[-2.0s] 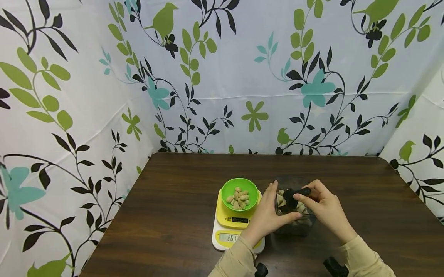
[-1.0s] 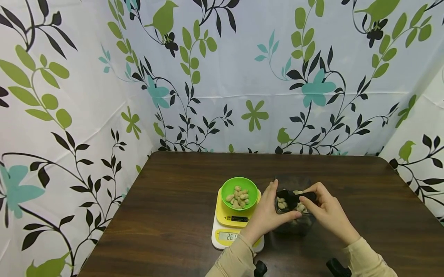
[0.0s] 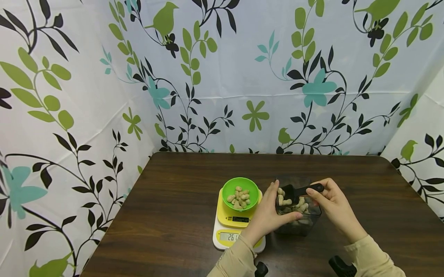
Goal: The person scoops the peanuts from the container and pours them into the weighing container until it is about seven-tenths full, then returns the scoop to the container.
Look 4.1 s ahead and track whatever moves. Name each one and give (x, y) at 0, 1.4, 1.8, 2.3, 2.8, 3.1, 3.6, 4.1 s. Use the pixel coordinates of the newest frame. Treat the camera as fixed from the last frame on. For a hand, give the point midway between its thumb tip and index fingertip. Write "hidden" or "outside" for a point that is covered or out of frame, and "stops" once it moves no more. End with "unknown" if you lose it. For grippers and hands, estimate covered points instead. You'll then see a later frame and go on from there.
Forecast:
black plastic scoop: (296, 192) (304, 202) (303, 202) (305, 202) stops
right hand: (305, 188) (321, 201) (320, 199) (324, 201) stops

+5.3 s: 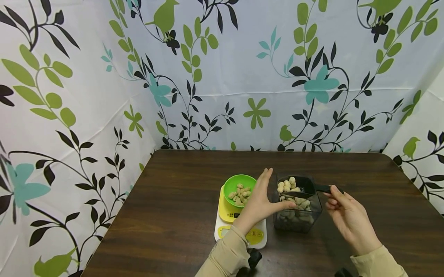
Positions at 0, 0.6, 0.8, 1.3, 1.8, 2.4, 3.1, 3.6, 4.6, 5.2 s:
black plastic scoop: (307, 185) (289, 172) (279, 171) (270, 175) (266, 180) (267, 181) (289, 170) (311, 168) (312, 184) (306, 193)
scoopful of peanuts: (288, 185) (269, 173) (260, 173) (253, 180) (250, 188) (241, 193) hidden hidden hidden hidden
left hand: (278, 183) (249, 172) (240, 174) (236, 185) (238, 188) (238, 186) (254, 177) (273, 180) (285, 190) (285, 191)
right hand: (326, 188) (307, 172) (297, 170) (284, 171) (278, 172) (282, 171) (308, 160) (328, 156) (311, 165) (296, 177)

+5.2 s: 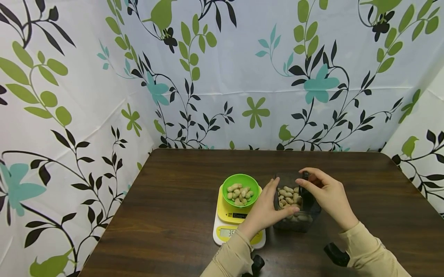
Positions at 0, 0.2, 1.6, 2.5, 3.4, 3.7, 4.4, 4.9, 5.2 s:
black plastic scoop: (305, 192) (306, 194) (306, 193) (300, 187) (298, 185) (298, 186) (298, 184) (299, 187) (303, 191)
right hand: (295, 176) (296, 178) (316, 182) (317, 184) (313, 181) (314, 180) (315, 178) (316, 181) (320, 187)

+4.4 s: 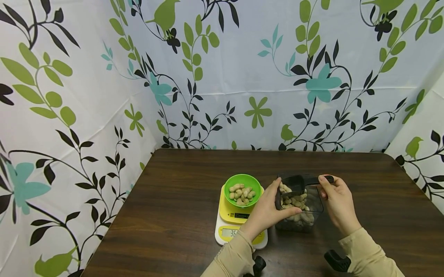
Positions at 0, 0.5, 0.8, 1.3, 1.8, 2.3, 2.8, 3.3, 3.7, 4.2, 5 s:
black plastic scoop: (300, 184) (302, 186) (306, 190) (309, 195) (312, 195) (313, 194) (314, 187) (300, 172) (282, 172) (272, 178) (268, 180)
scoopful of peanuts: (284, 189) (285, 189) (286, 193) (288, 197) (291, 196) (292, 195) (292, 187) (278, 175) (263, 175) (256, 184) (248, 191)
right hand: (317, 177) (319, 181) (323, 187) (327, 192) (331, 193) (332, 192) (334, 187) (319, 172) (300, 168) (287, 171) (281, 170)

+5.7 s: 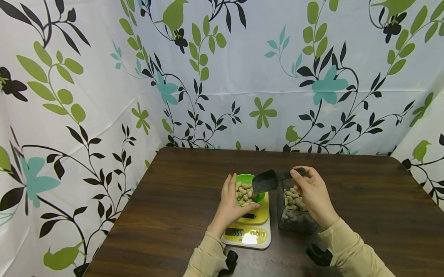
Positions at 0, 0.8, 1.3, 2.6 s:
black plastic scoop: (273, 179) (308, 179) (310, 188) (305, 193)
left hand: (243, 187) (277, 182) (291, 189) unknown
right hand: (288, 170) (330, 171) (330, 181) (322, 186)

